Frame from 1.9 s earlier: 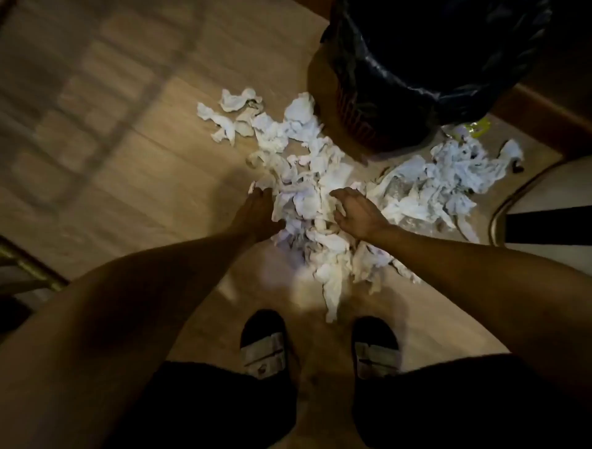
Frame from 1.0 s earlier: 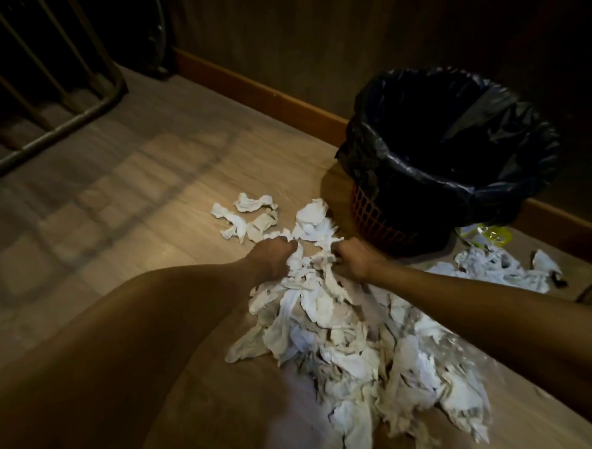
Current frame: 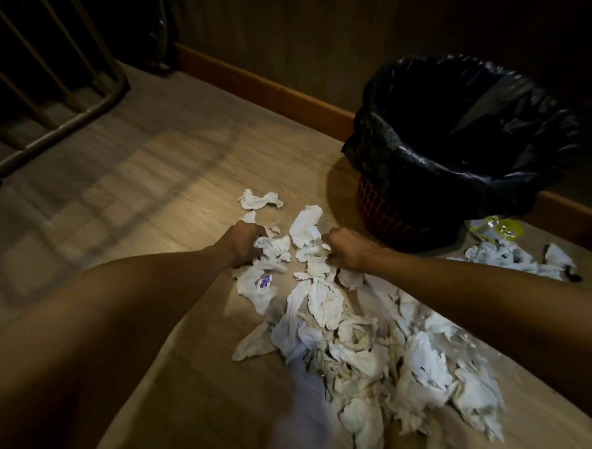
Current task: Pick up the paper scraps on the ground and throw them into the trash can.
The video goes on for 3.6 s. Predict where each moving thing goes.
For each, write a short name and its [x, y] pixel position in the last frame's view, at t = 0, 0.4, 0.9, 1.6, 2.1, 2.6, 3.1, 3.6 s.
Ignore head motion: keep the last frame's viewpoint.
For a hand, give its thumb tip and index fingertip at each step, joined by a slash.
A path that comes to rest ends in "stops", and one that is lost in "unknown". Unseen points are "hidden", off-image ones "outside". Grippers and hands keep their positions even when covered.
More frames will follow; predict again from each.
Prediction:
bunch of crumpled white tissues: [272, 250] [280, 219] [354, 96] [488, 114] hidden hidden hidden hidden
bunch of crumpled white tissues: [316, 254] [318, 219] [490, 68] [537, 126] hidden hidden hidden hidden
left hand: [261, 253]/[263, 240] [278, 222]/[275, 201] [362, 108]/[347, 92] [497, 105]/[485, 41] [427, 115]/[428, 104] [329, 167]/[326, 153] [244, 241]/[247, 221] [254, 297]/[276, 238]
right hand: [328, 257]/[332, 249] [321, 218]/[333, 206] [500, 70]/[508, 49] [561, 107]/[580, 80] [532, 80]/[519, 69] [448, 79]/[463, 43] [319, 200]/[315, 176] [301, 261]/[306, 234]

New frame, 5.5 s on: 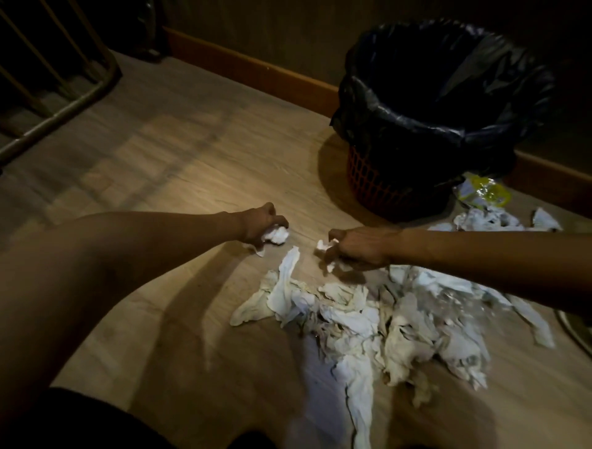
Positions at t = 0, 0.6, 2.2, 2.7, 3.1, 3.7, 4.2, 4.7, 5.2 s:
bunch of crumpled white tissues: [276, 237] [290, 283] [321, 290] [300, 168] [359, 38] [465, 67] [467, 58] [471, 20] hidden
bunch of crumpled white tissues: [329, 252] [339, 305] [367, 250] [394, 67] [457, 65] [498, 66] hidden hidden hidden
left hand: [260, 251]/[282, 222] [288, 295]/[294, 254] [316, 292]/[318, 264] [294, 168]/[294, 146] [346, 50]/[338, 10] [467, 33]/outside [425, 42]/outside [446, 17]/outside [326, 100]/[325, 69]
right hand: [344, 270]/[333, 255] [351, 301]/[330, 299] [384, 240]/[370, 225] [396, 79]/[394, 48] [481, 46]/outside [549, 39]/outside [541, 52]/[555, 12] [538, 47]/[542, 22] [431, 66]/[428, 49]

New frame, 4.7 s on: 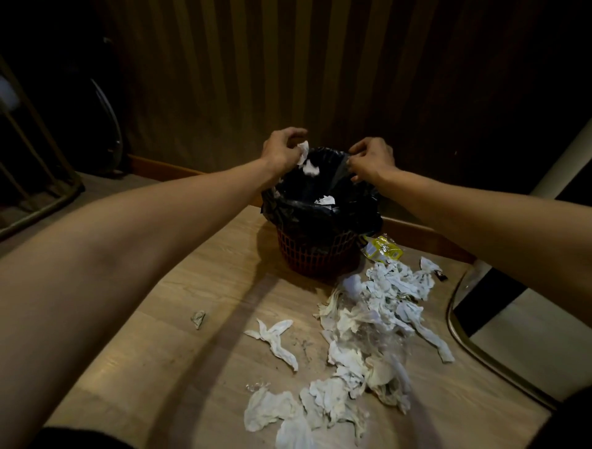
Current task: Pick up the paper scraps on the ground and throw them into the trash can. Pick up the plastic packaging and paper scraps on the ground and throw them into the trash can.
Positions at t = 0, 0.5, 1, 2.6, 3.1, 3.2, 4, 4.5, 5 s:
bunch of crumpled white tissues: [301, 409] [301, 409] [301, 409] hidden [308, 394] [304, 391] [309, 422] [284, 416] [329, 416]
bunch of white tissues and clear plastic: [363, 343] [363, 343] [363, 343] [367, 346] [367, 342] [367, 337] [363, 319] [357, 304] [384, 316]
left hand: [301, 151]/[305, 134] [243, 195]/[242, 177] [189, 281]/[197, 267] unknown
right hand: [353, 162]/[351, 151] [299, 174]/[298, 165] [244, 263]/[238, 253] [388, 401]/[369, 369] [383, 355]/[374, 348] [386, 340]/[377, 333] [382, 319]/[378, 308] [374, 293]/[372, 287] [414, 321]/[406, 308]

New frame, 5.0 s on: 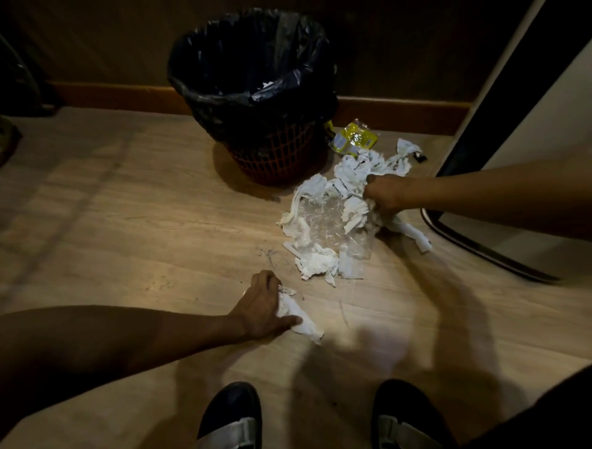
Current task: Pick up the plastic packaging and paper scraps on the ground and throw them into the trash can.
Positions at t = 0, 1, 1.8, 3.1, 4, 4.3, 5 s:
bunch of crumpled white tissues: [294, 311] [315, 260] [286, 98] [220, 85] hidden hidden hidden
bunch of white tissues and clear plastic: [350, 213] [368, 222] [361, 92] [246, 35] [246, 77] stops
bunch of crumpled white tissues: [307, 193] [307, 193] [307, 193] [307, 193] [307, 193] [307, 193] [330, 210]
left hand: [301, 319]/[278, 287] [304, 251]/[308, 240] [292, 96]/[281, 76] [170, 55]/[165, 42] [285, 135]/[286, 128] [322, 191]/[320, 177] [346, 209]/[339, 184]
right hand: [378, 213]/[372, 200] [391, 214]/[372, 207] [381, 101]/[381, 76] [238, 8]/outside [361, 78]/[357, 67] [390, 138]/[390, 123] [349, 145]/[348, 133]

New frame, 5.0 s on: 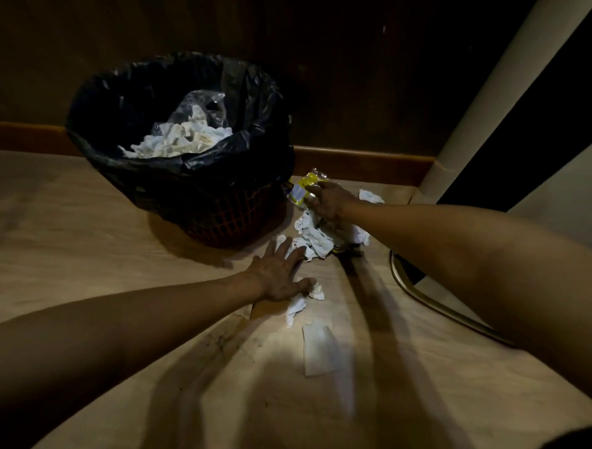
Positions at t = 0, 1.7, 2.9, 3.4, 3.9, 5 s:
bunch of crumpled white tissues: [294, 278] [285, 294] [289, 262] [298, 271] [297, 269] [112, 17]
bunch of white tissues with gold wrapper: [328, 233] [343, 257] [337, 278] [354, 287] [357, 230] [237, 28]
left hand: [313, 280]/[302, 245] [282, 300]/[280, 281] [299, 275]/[293, 225] [318, 281]/[302, 256] [297, 278]/[296, 268] [108, 19]/outside
right hand: [310, 200]/[308, 185] [340, 234]/[358, 235] [354, 294]/[352, 282] [369, 286]/[348, 279] [350, 221]/[347, 210] [221, 10]/[243, 5]

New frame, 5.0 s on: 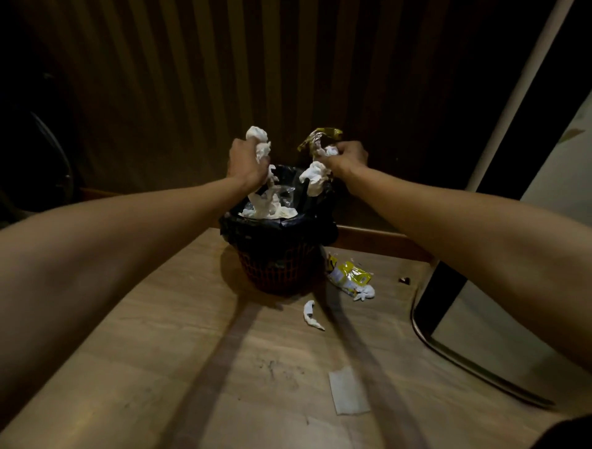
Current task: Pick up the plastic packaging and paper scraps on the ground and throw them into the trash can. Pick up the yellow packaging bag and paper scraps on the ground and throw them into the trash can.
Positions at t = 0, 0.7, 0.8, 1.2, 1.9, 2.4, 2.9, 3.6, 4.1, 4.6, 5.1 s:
bunch of crumpled white tissues: [260, 153] [254, 212] stops
bunch of white tissues with gold wrapper: [318, 159] [290, 204] stops
yellow packaging bag: [348, 274] [348, 274] [348, 274] [348, 274] [346, 273] [345, 275] [351, 287] [366, 284] [370, 276] [361, 277] [357, 209]
flat white square tissue: [349, 392] [349, 392] [349, 392] [349, 392] [349, 392] [349, 392] [350, 396] [335, 370] [306, 349] [319, 317] [313, 229]
left hand: [267, 156]/[258, 143] [236, 184]/[247, 171] [234, 185]/[243, 173] [293, 234]/[298, 226] [312, 320]/[318, 310] [319, 326]/[318, 323] [336, 397]/[364, 378] [332, 367]/[334, 361] [303, 343]/[305, 339] [313, 314]/[314, 307] [304, 228]/[304, 223]
right hand: [316, 154]/[325, 151] [288, 176]/[292, 147] [291, 177]/[293, 145] [345, 190]/[348, 175] [362, 277]/[371, 264] [356, 283]/[365, 279] [362, 290]/[370, 287] [380, 283]/[385, 284] [386, 283]/[390, 279] [372, 289]/[381, 275] [365, 216]/[372, 208]

